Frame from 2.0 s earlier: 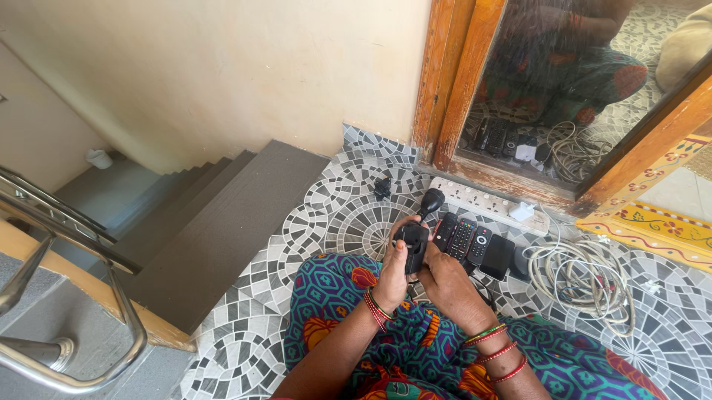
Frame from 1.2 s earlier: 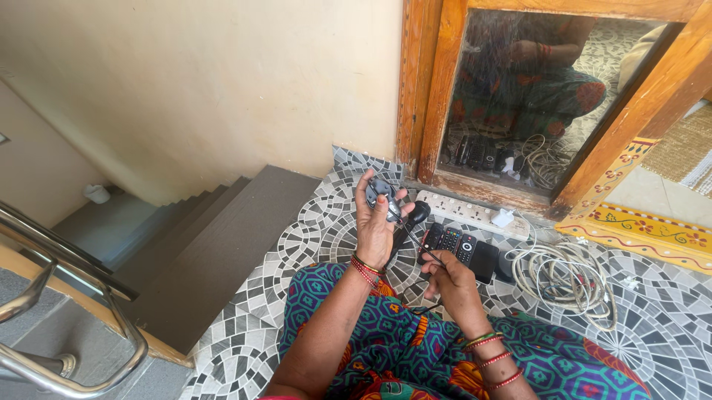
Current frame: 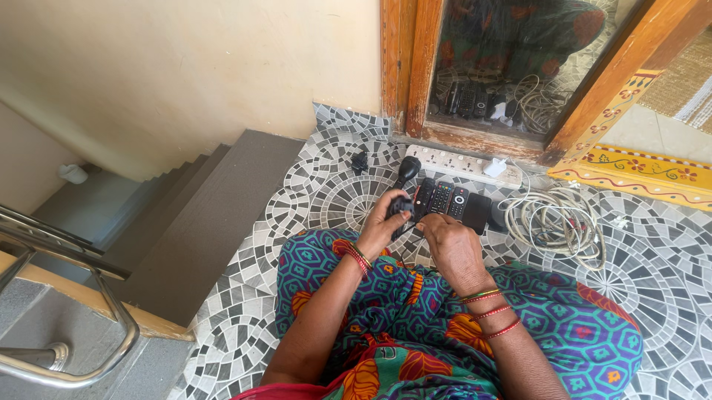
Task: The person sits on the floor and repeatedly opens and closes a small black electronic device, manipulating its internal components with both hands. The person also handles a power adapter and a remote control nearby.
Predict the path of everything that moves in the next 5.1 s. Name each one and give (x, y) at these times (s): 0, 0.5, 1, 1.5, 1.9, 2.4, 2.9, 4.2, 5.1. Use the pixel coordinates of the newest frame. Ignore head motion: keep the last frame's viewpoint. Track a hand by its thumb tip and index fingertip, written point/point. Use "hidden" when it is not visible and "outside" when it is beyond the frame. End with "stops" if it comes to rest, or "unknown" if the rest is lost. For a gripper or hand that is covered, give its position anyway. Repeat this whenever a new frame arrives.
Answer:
black power adapter with cord: (402, 212) (391, 251) (394, 264) (393, 249) (401, 226) (370, 196) (378, 193) (402, 251) (401, 254)
left hand: (411, 214)/(409, 196) (389, 239)/(406, 233) (377, 255)/(412, 249) (402, 258)/(406, 231) (413, 241)/(410, 208) (374, 189)/(373, 179) (389, 192)/(380, 178) (400, 237)/(421, 237) (403, 255)/(422, 242)
right hand: (421, 231)/(424, 228) (412, 237)/(414, 233) (408, 237)/(407, 236) (419, 237)/(421, 231) (421, 237)/(424, 238) (384, 297)/(392, 288) (400, 277)/(406, 274) (424, 225)/(427, 222) (424, 228)/(426, 226)

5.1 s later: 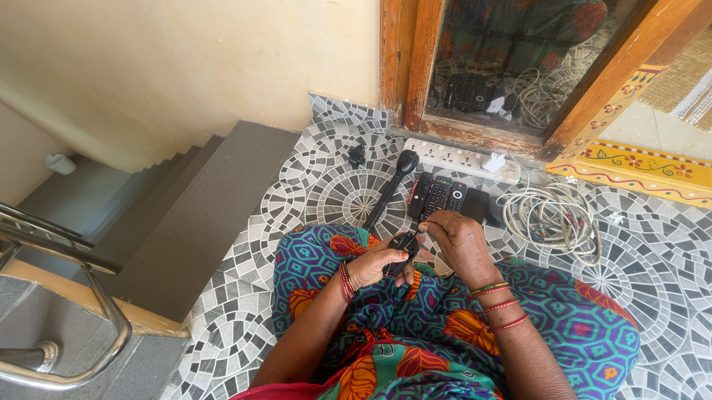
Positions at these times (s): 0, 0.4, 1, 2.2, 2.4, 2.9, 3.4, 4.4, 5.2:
black power adapter with cord: (402, 252) (407, 243) (380, 221) (397, 180) (397, 175) (407, 164) (412, 164) (415, 225) (418, 237)
left hand: (403, 253)/(422, 240) (404, 237)/(424, 220) (364, 210)/(396, 197) (389, 171)/(393, 157) (395, 169)/(394, 152) (413, 168)/(409, 142) (418, 168)/(417, 148) (413, 215)/(429, 203) (417, 250)/(433, 220)
right hand: (426, 227)/(427, 225) (431, 210)/(432, 210) (406, 219)/(406, 214) (414, 209)/(413, 204) (414, 209)/(415, 206) (418, 216)/(422, 220) (424, 223)/(427, 225) (425, 220)/(430, 211) (437, 229)/(437, 224)

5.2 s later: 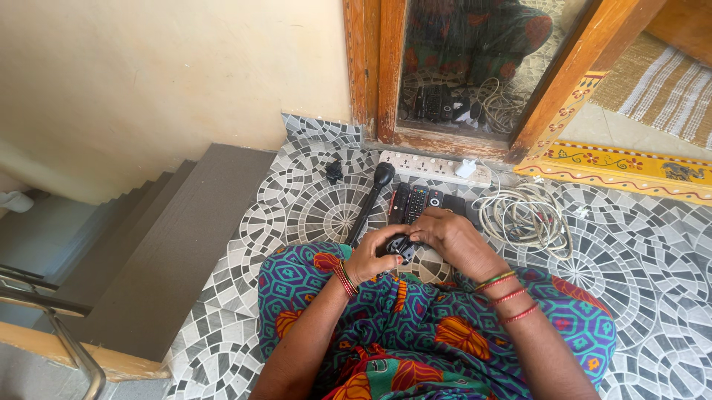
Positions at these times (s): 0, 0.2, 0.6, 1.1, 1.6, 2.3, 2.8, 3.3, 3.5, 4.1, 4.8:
black power adapter with cord: (398, 247) (392, 244) (372, 253) (381, 242) (361, 235) (360, 236) (366, 230) (344, 212) (329, 195) (332, 195) (340, 208)
left hand: (399, 260)/(412, 228) (389, 252)/(400, 208) (362, 250)/(382, 201) (378, 237)/(398, 209) (342, 213)/(376, 206) (336, 222)/(366, 207) (339, 217)/(364, 203) (324, 202)/(335, 192) (333, 190)/(324, 178) (343, 190)/(333, 179) (345, 196)/(340, 189)
right hand: (415, 238)/(415, 233) (408, 230)/(408, 225) (390, 245)/(394, 235) (388, 255)/(396, 223) (395, 226)/(396, 216) (388, 227)/(386, 219) (388, 228)/(383, 209) (364, 253)/(363, 241) (359, 267)/(366, 264) (372, 274)/(380, 274) (354, 292)/(363, 290)

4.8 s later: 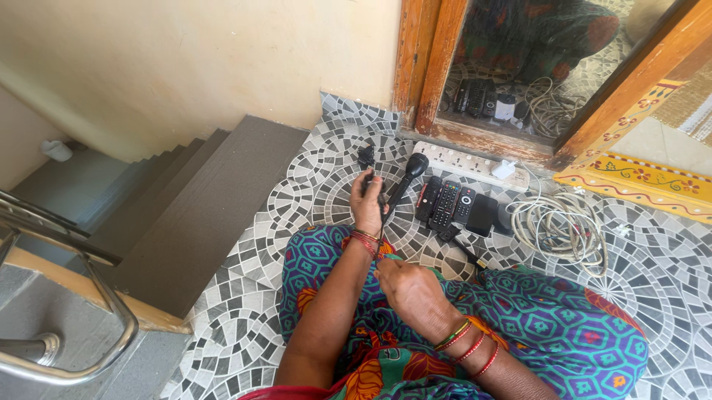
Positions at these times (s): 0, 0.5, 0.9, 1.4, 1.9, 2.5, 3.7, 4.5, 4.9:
black power adapter with cord: (373, 191) (386, 205) (410, 220) (417, 237) (415, 247) (408, 246) (419, 231) (416, 241) (422, 222)
left hand: (378, 180)/(372, 173) (388, 189)/(387, 185) (418, 212)/(421, 206) (419, 228)/(428, 216) (412, 234)/(433, 229) (404, 236)/(430, 215) (421, 258)/(422, 203) (417, 260)/(427, 214) (434, 239)/(425, 203)
right hand: (378, 277)/(387, 276) (410, 268)/(408, 263) (425, 212)/(433, 210) (433, 211)/(437, 212) (435, 219)/(433, 220) (431, 233)/(425, 228) (416, 240)/(430, 224) (441, 238)/(438, 229) (443, 218)/(440, 210)

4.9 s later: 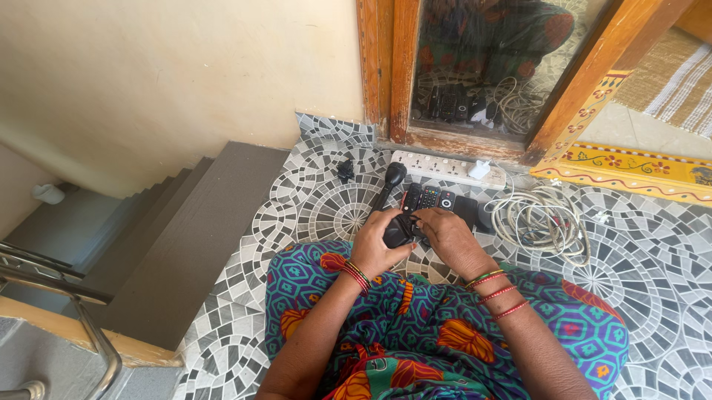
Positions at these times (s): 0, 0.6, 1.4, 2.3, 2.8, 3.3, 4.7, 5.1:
left hand: (413, 246)/(401, 211) (394, 216)/(403, 208) (395, 217)/(404, 206) (405, 222)/(407, 204) (403, 222)/(404, 207) (408, 221)/(397, 206) (426, 247)/(406, 214) (421, 249)/(408, 213)
right hand: (419, 224)/(416, 216) (418, 229)/(416, 227) (419, 220)/(416, 220) (429, 231)/(427, 226) (425, 235)/(425, 225) (426, 231)/(424, 220) (437, 242)/(437, 235) (428, 239)/(435, 239)

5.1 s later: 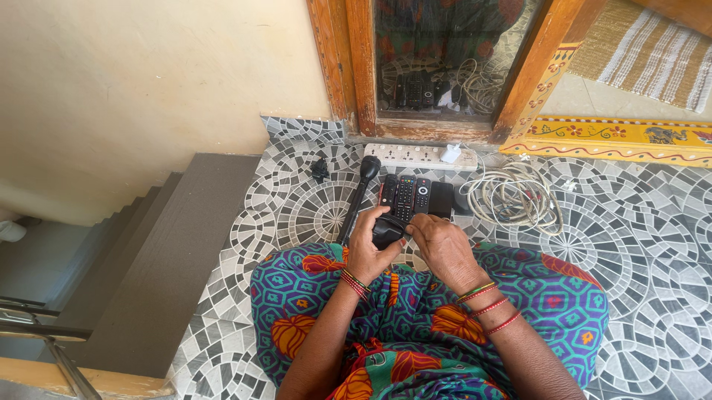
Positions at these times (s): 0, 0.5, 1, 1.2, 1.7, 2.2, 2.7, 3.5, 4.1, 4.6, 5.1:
left hand: (403, 241)/(387, 207) (398, 251)/(387, 215) (398, 227)/(384, 208) (403, 224)/(386, 205) (399, 222)/(387, 206) (403, 230)/(389, 208) (404, 250)/(391, 210) (404, 253)/(389, 208) (398, 254)/(392, 209) stops
right hand: (409, 231)/(416, 230) (418, 233)/(421, 231) (410, 231)/(406, 226) (410, 229)/(410, 224) (408, 230)/(409, 230) (410, 234)/(409, 224) (410, 238)/(409, 230) (408, 247)/(411, 242) (410, 246)/(408, 241) (405, 251)/(412, 231) (404, 245)/(405, 230)

